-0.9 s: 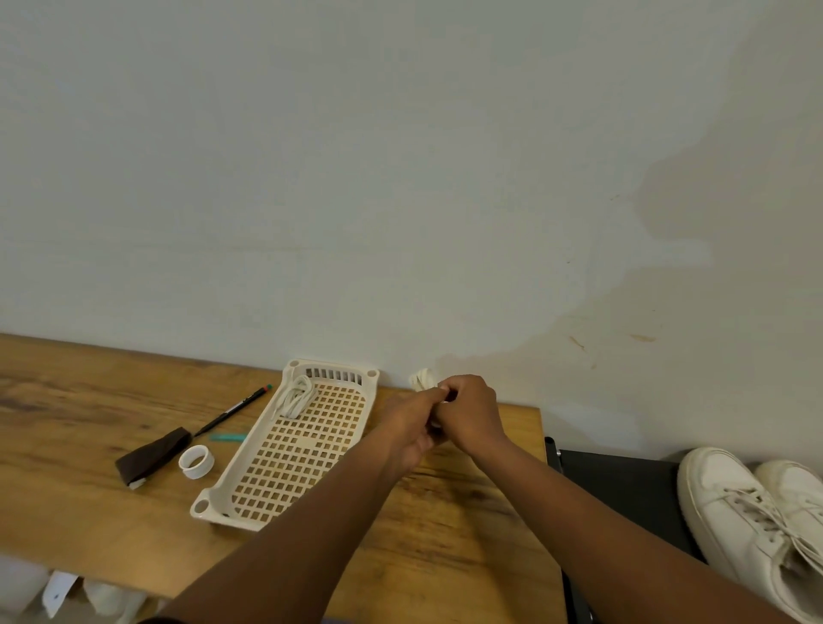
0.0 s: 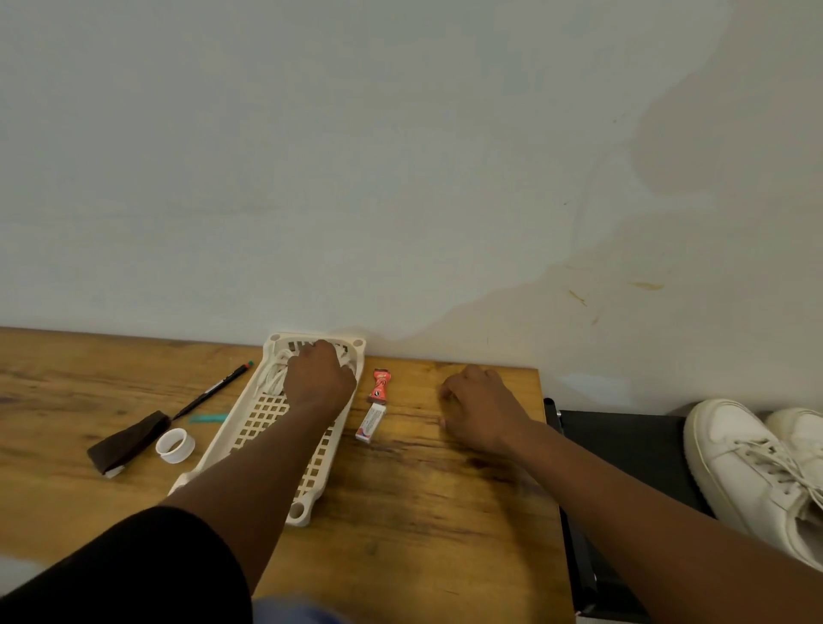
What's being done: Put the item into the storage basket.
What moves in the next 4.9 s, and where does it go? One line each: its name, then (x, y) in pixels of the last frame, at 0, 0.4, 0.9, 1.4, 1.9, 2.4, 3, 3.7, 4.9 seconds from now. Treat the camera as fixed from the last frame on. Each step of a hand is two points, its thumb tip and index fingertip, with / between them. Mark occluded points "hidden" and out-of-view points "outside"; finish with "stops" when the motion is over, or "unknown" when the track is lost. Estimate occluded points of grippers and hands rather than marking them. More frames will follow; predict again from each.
red wrapped candy: (381, 385) (381, 385) (381, 385) (381, 377) (384, 382) (299, 456) (291, 473) stops
small white eraser: (370, 422) (370, 422) (370, 422) (377, 414) (349, 421) (294, 486) (287, 491) stops
small white tape roll: (175, 445) (175, 445) (175, 445) (175, 445) (175, 445) (175, 445) (175, 445) (174, 445) (226, 468)
small teal strip: (208, 418) (208, 418) (208, 418) (208, 418) (208, 418) (208, 418) (208, 418) (190, 420) (239, 463)
left hand: (343, 367)/(330, 363) (344, 386)/(334, 365) (355, 381)/(348, 362) (383, 417)/(370, 411) (345, 430)/(341, 414) (281, 500)/(296, 471) (259, 488)/(280, 479) (176, 434)/(165, 425) (228, 474)/(213, 464)
right hand: (440, 419)/(442, 391) (444, 420)/(443, 392) (436, 417)/(437, 389) (372, 388)/(382, 375) (385, 387)/(382, 372) (310, 467)/(297, 446) (296, 462)/(292, 470) (206, 415)/(201, 413) (253, 462)/(243, 462)

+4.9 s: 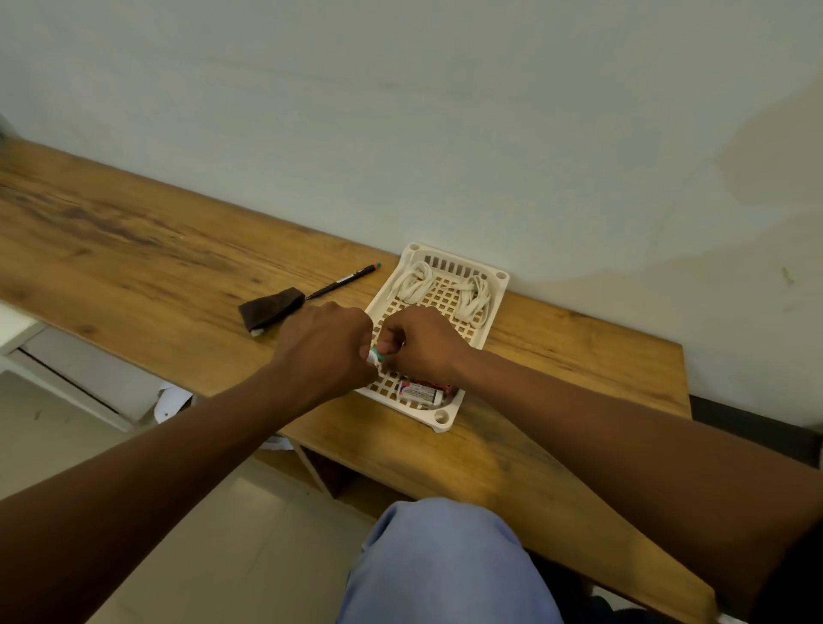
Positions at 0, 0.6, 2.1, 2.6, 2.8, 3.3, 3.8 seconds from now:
black pen: (343, 282) (343, 282) (330, 251) (410, 344) (405, 362) (401, 376) (407, 364)
dark brown pouch: (271, 309) (271, 309) (277, 308) (307, 268) (328, 264) (337, 275) (380, 294)
left hand: (378, 362)/(366, 349) (377, 370)/(372, 339) (274, 323)/(257, 314) (310, 286)/(298, 284) (327, 283)/(316, 278) (334, 296)/(323, 286) (377, 307)/(371, 303)
right hand: (390, 358)/(382, 355) (388, 359)/(380, 354) (338, 252)/(331, 249) (410, 333)/(417, 306) (408, 344)/(408, 333) (398, 346)/(410, 347) (414, 295)/(411, 288)

